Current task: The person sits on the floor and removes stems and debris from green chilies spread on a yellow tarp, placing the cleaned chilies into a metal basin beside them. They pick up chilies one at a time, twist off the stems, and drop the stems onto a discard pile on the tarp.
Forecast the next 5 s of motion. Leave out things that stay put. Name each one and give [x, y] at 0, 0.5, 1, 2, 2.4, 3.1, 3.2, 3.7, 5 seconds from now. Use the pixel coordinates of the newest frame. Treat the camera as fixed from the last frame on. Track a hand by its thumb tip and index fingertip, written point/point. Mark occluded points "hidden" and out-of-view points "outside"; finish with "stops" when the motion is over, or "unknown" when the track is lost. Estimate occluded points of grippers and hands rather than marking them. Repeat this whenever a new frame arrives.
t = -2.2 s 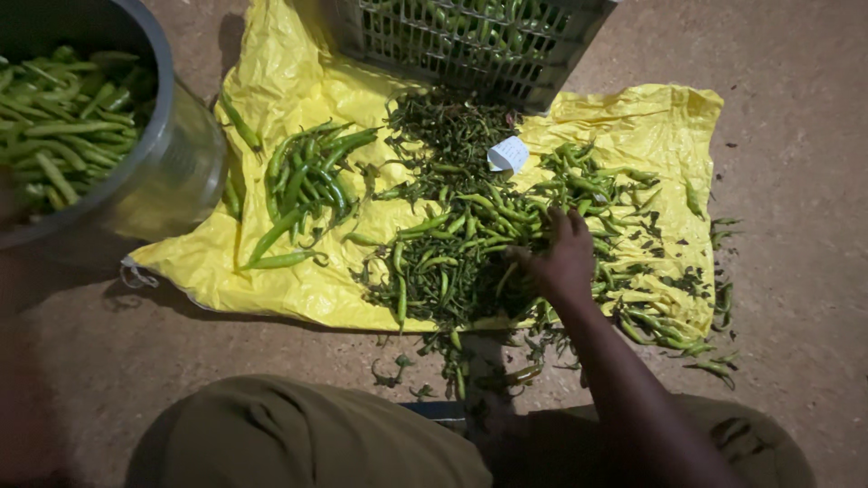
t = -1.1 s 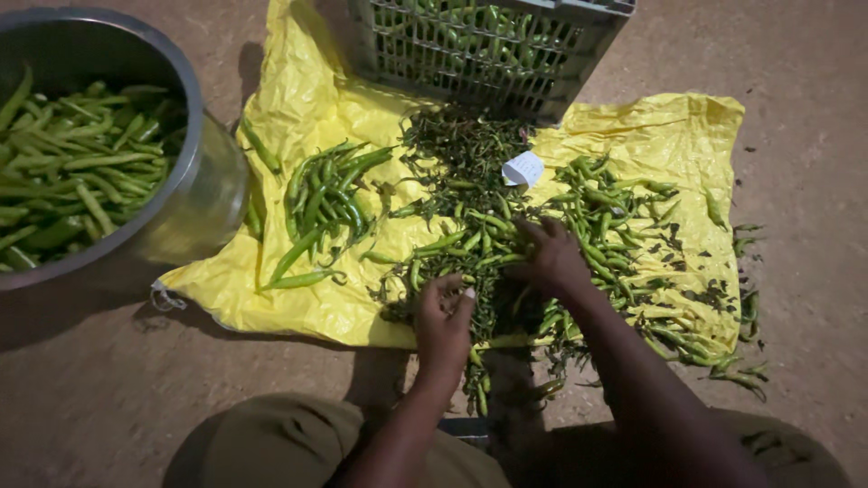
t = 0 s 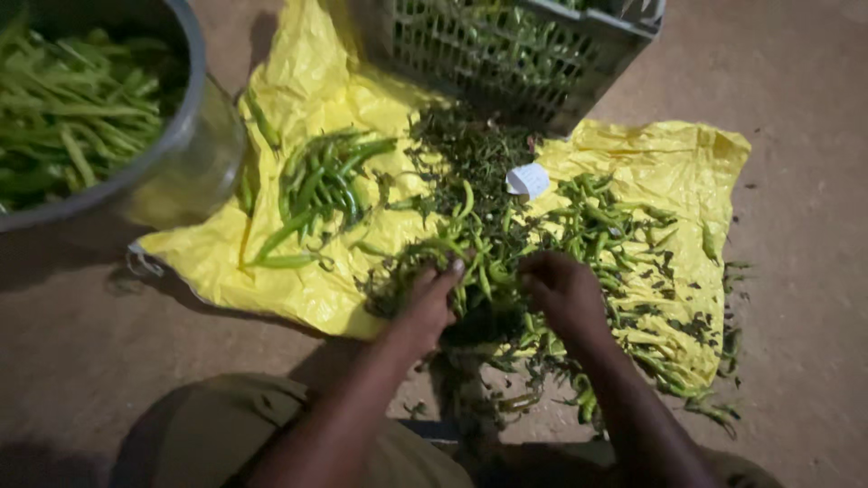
bunch of green chilies: hidden [459, 278] [428, 275] [466, 282] [467, 286] [440, 288] [439, 284] [456, 273] [424, 284]
left hand: [461, 272]/[465, 264] [464, 291]/[457, 263] [451, 276]/[454, 276] [479, 300]/[467, 296] [483, 300]/[468, 297] [447, 265]/[459, 271] [448, 264]/[460, 270] [468, 283]/[472, 283] [417, 253]/[430, 256]
right hand: [523, 283]/[520, 273] [521, 278]/[519, 270] [518, 272]/[518, 276] [502, 272]/[499, 288] [501, 289]/[498, 293] [495, 303]/[491, 292] [488, 310]/[486, 296] [499, 280]/[491, 275] [477, 306]/[480, 314]

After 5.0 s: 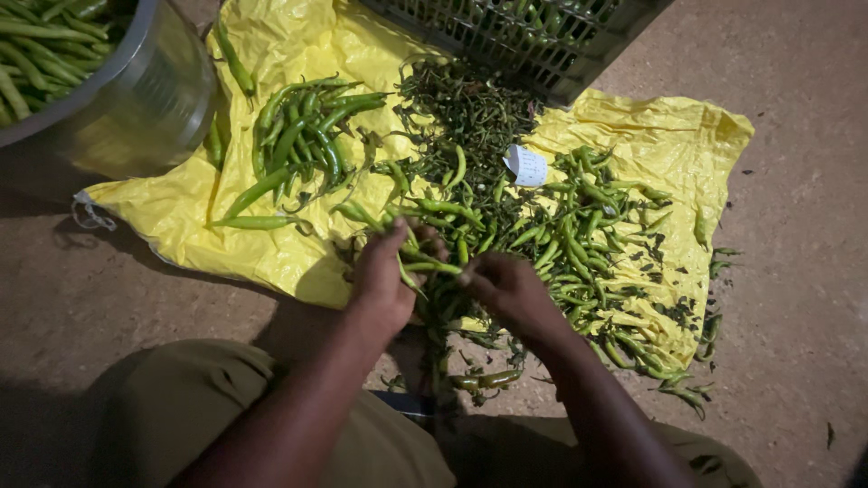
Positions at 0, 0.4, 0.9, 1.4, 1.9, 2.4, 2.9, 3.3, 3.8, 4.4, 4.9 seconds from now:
bunch of green chilies: [408, 253] [424, 263] [445, 262] [435, 253] [437, 250] [420, 243] [434, 245] [431, 248] [445, 263] [415, 257] [434, 258]
left hand: [402, 221]/[415, 225] [437, 245]/[446, 258] [462, 269]/[465, 277] [434, 238]/[451, 241] [446, 249]/[459, 249] [412, 232]/[435, 219] [428, 239]/[450, 227] [458, 254]/[452, 259] [476, 279]/[467, 276] [417, 224]/[434, 229] [465, 269]/[464, 272]
right hand: [461, 279]/[464, 287] [502, 249]/[502, 255] [493, 260]/[497, 256] [445, 288]/[451, 275] [466, 277]/[472, 279] [466, 271]/[478, 270] [447, 295]/[456, 280] [487, 269]/[481, 254] [487, 267]/[488, 272] [442, 309]/[450, 308] [471, 271]/[475, 281]

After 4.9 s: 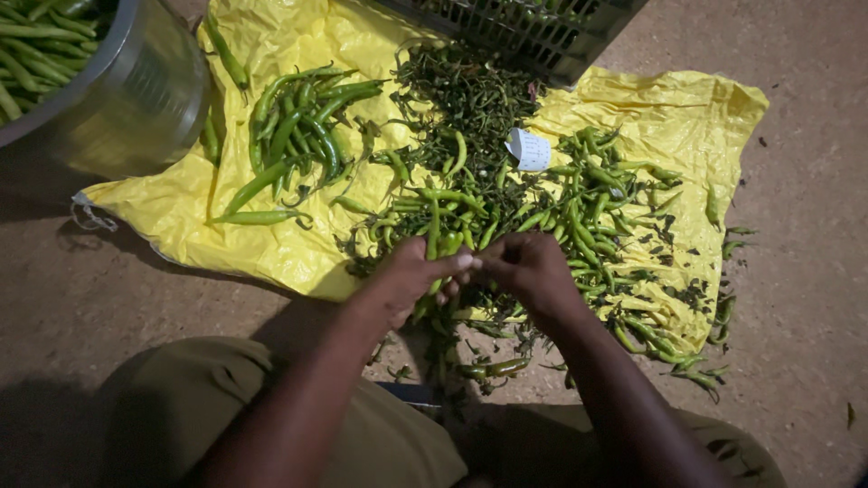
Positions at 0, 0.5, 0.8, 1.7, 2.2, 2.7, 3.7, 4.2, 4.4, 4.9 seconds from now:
bunch of green chilies: [438, 248] [421, 249] [413, 248] [401, 240] [407, 239] [399, 233] [386, 225] [428, 236] [428, 236] [433, 242]
left hand: [470, 258]/[470, 261] [445, 237]/[450, 230] [439, 238]/[434, 233] [413, 212]/[415, 218] [403, 199]/[430, 208] [407, 202]/[422, 206] [409, 210]/[408, 203] [456, 252]/[450, 252] [459, 247]/[456, 246] [467, 253]/[452, 259]
right hand: [476, 260]/[481, 269] [506, 241]/[517, 234] [465, 271]/[462, 248] [449, 294]/[435, 268] [437, 297]/[442, 262] [465, 262]/[470, 255] [432, 306]/[438, 295] [464, 257]/[466, 261] [473, 247]/[470, 241] [489, 242]/[500, 247]

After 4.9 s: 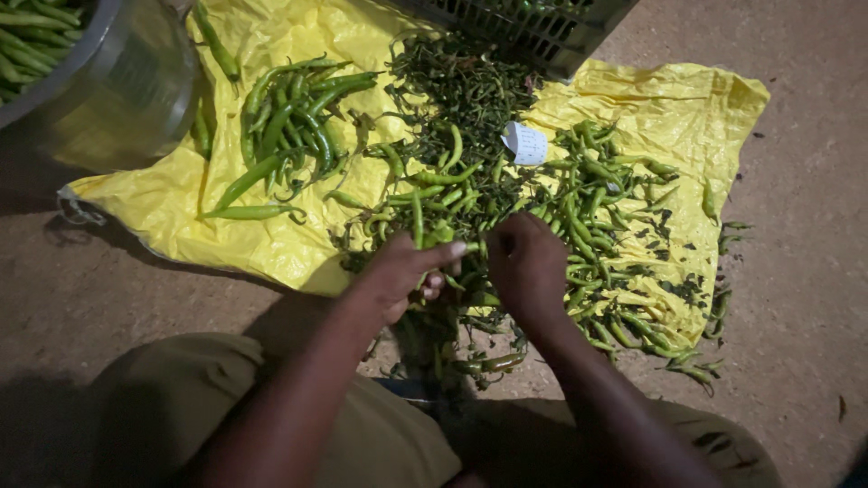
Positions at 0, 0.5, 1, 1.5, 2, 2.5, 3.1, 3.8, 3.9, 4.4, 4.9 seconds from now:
left hand: [463, 248]/[447, 253] [447, 242]/[433, 245] [459, 264]/[440, 259] [456, 257]/[449, 251] [448, 246]/[448, 238] [459, 262]/[447, 254] [444, 250]/[443, 227] [448, 247]/[442, 234] [454, 248]/[444, 241] [466, 258]/[452, 245] [457, 253]/[446, 242]
right hand: [485, 237]/[496, 242] [473, 280]/[469, 257] [475, 260]/[472, 249] [477, 255]/[481, 258] [483, 248]/[482, 233] [484, 248]/[486, 244] [501, 244]/[506, 210] [506, 224]/[506, 229] [502, 226]/[501, 235] [495, 257]/[503, 255] [485, 257]/[492, 262]

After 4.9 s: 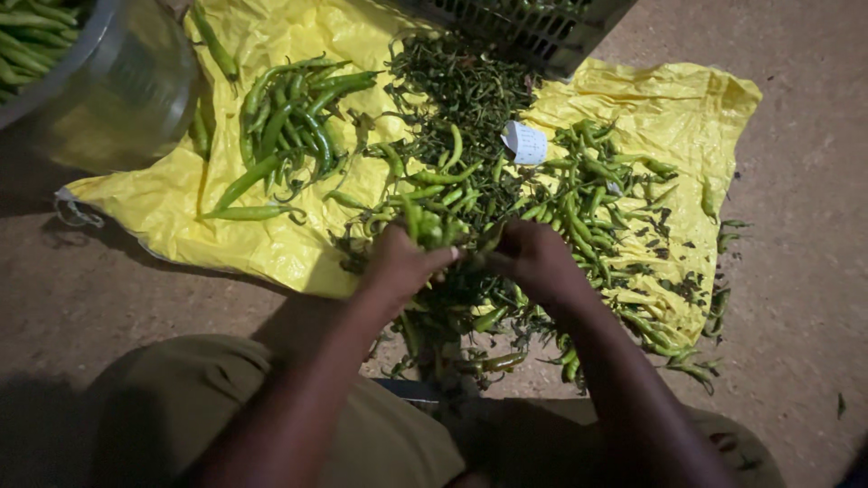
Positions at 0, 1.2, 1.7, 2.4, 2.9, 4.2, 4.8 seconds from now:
bunch of green chilies: [427, 229] [420, 229] [430, 233] [424, 235] [433, 237] [438, 241] [446, 246]
left hand: [457, 253]/[446, 242] [456, 234]/[444, 233] [461, 239]/[456, 238] [462, 246]/[452, 234] [466, 245]/[466, 239] [478, 257]/[467, 253] [473, 274]/[471, 256]
right hand: [486, 256]/[492, 261] [518, 248]/[524, 244] [481, 256]/[486, 272] [544, 229]/[556, 234] [492, 246]/[483, 223] [518, 222]/[503, 204] [486, 229]/[469, 190]

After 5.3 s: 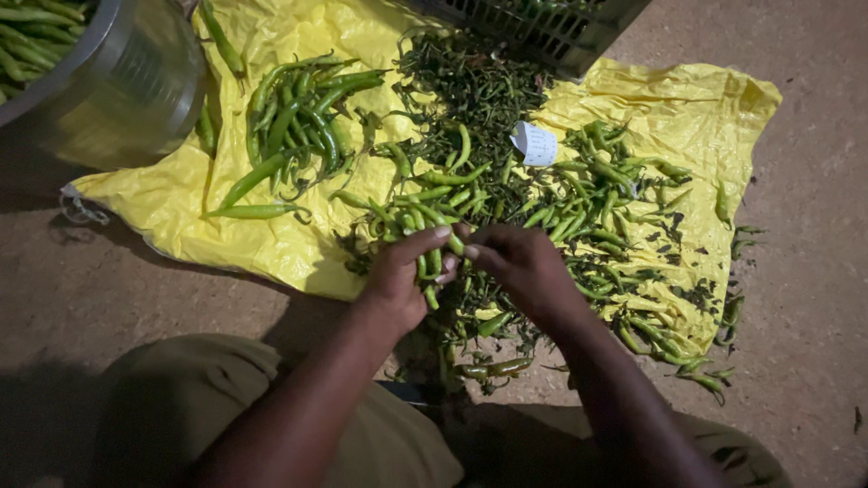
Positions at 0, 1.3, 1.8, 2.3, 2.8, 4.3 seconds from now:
bunch of green chilies: [425, 236] [388, 220] [388, 217] [417, 231] [420, 233] outside
left hand: [446, 230]/[453, 230] [424, 212]/[403, 203] [417, 210]/[401, 203] [450, 239]/[437, 226] [451, 249]/[437, 230] [199, 137]/[166, 97]
right hand: [465, 252]/[464, 252] [458, 271]/[468, 271] [423, 355]/[440, 351] [459, 250]/[462, 233] [549, 217]/[608, 184] [508, 217]/[522, 207]

